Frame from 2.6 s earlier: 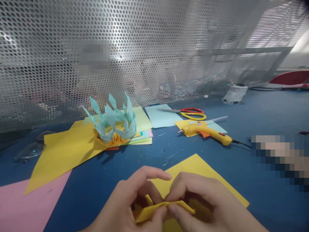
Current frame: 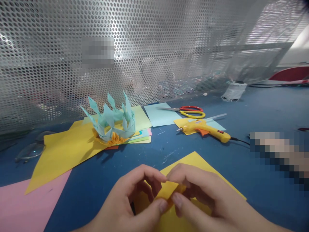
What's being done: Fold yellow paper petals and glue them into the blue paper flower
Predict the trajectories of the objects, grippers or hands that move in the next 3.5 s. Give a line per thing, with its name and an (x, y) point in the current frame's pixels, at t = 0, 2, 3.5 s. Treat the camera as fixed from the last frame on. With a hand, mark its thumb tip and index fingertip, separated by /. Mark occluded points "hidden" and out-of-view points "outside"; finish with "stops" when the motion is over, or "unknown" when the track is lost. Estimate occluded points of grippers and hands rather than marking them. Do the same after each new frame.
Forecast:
folded yellow paper petal: (169, 192) (168, 192) (159, 190)
left hand: (167, 200)/(163, 189) (156, 199)/(182, 180) (163, 182)/(160, 172)
right hand: (175, 195)/(169, 199) (181, 192)/(170, 200) (171, 184)/(168, 192)

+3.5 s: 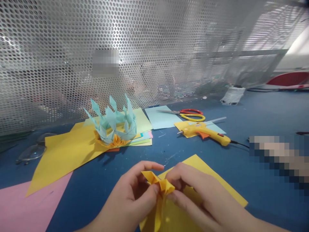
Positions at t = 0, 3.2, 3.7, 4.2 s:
folded yellow paper petal: (162, 192) (168, 200) (166, 191) (166, 194)
right hand: (174, 187)/(170, 194) (165, 206)/(172, 207) (176, 185)/(167, 191) (172, 191)/(165, 206)

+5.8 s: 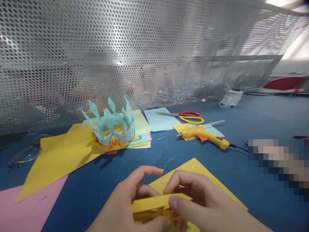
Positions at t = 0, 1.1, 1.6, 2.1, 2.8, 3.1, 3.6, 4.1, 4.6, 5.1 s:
folded yellow paper petal: (162, 206) (162, 199) (161, 202) (163, 197) (165, 200) (167, 197) (168, 200) (169, 198) (170, 206) (166, 198)
left hand: (173, 220)/(163, 178) (165, 208)/(156, 178) (170, 211)/(160, 181) (172, 198)/(157, 173) (183, 216)/(165, 191) (170, 200)/(161, 203) (173, 210)/(161, 204) (168, 200)/(162, 199) (176, 208)/(173, 193) (170, 198)/(162, 204)
right hand: (164, 203)/(170, 197) (161, 207)/(160, 195) (160, 209)/(175, 212) (159, 203)/(176, 212) (161, 206)/(183, 218) (165, 192)/(180, 213) (170, 200)/outside (169, 190)/(173, 202) (169, 199)/(169, 194) (177, 165)/(179, 169)

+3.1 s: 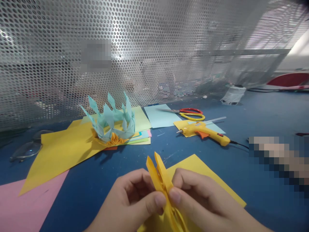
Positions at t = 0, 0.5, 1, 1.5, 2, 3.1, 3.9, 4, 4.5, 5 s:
folded yellow paper petal: (166, 192) (167, 194) (167, 193) (169, 200) (165, 193) (149, 175) (150, 173) stops
yellow hot glue gun: (200, 130) (200, 130) (200, 130) (200, 130) (200, 130) (205, 119) (191, 146) (191, 147) (195, 141) (197, 140)
left hand: (169, 195)/(160, 198) (171, 204)/(160, 198) (167, 195)/(160, 194) (174, 203)/(172, 188) (169, 192)/(161, 198) (151, 167)/(143, 179) (149, 166)/(143, 179) (150, 165)/(143, 178) stops
right hand: (164, 187)/(179, 207) (168, 195)/(171, 227) (168, 185)/(171, 197) (168, 194)/(168, 189) (177, 161)/(179, 165) (194, 132)/(203, 136) (195, 155)/(211, 164) (197, 156)/(211, 164) (198, 151)/(213, 160) (199, 149)/(214, 160)

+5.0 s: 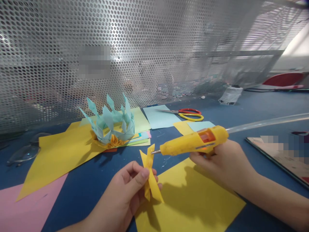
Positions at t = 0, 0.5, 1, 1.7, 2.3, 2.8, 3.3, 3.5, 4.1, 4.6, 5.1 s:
yellow hot glue gun: (196, 141) (192, 151) (195, 142) (196, 143) (198, 140) (199, 140) (203, 142) (201, 148) (202, 147) (204, 151) (202, 155)
left hand: (152, 167)/(145, 179) (152, 168)/(146, 179) (151, 168)/(145, 179) (153, 169)/(145, 180) (154, 168)/(146, 178) (153, 169)/(145, 180) (155, 171)/(145, 181) (155, 171)/(145, 182) (155, 169)/(146, 180) (154, 171)/(145, 181) (156, 172)/(145, 182)
right hand: (198, 150)/(214, 160) (197, 155)/(196, 158) (199, 150)/(209, 161) (198, 150)/(206, 161) (199, 148)/(214, 160) (199, 147)/(212, 161) (201, 147)/(203, 154) (200, 151)/(194, 147) (196, 148)/(193, 145) (196, 149)/(192, 148) (196, 153)/(192, 152)

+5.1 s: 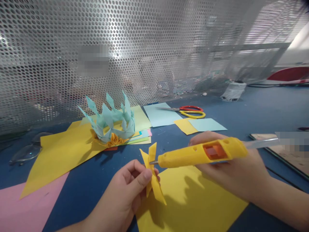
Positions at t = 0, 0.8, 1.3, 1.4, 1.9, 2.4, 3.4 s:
folded yellow paper petal: (153, 174) (153, 174) (153, 174) (153, 174) (153, 174) (154, 179) (163, 188)
yellow hot glue gun: (204, 153) (206, 148) (207, 148) (206, 145) (196, 134) (199, 117) (202, 124)
left hand: (157, 171)/(146, 180) (153, 167)/(147, 179) (154, 162)/(152, 171) (155, 161)/(152, 171) (154, 169)/(146, 179) (157, 179)/(153, 177) (165, 182)/(150, 188)
right hand: (198, 151)/(193, 150) (197, 148)/(194, 148) (198, 146)/(195, 147) (199, 144)/(195, 146) (198, 140)/(211, 151) (203, 121)/(211, 117) (178, 198)/(168, 197)

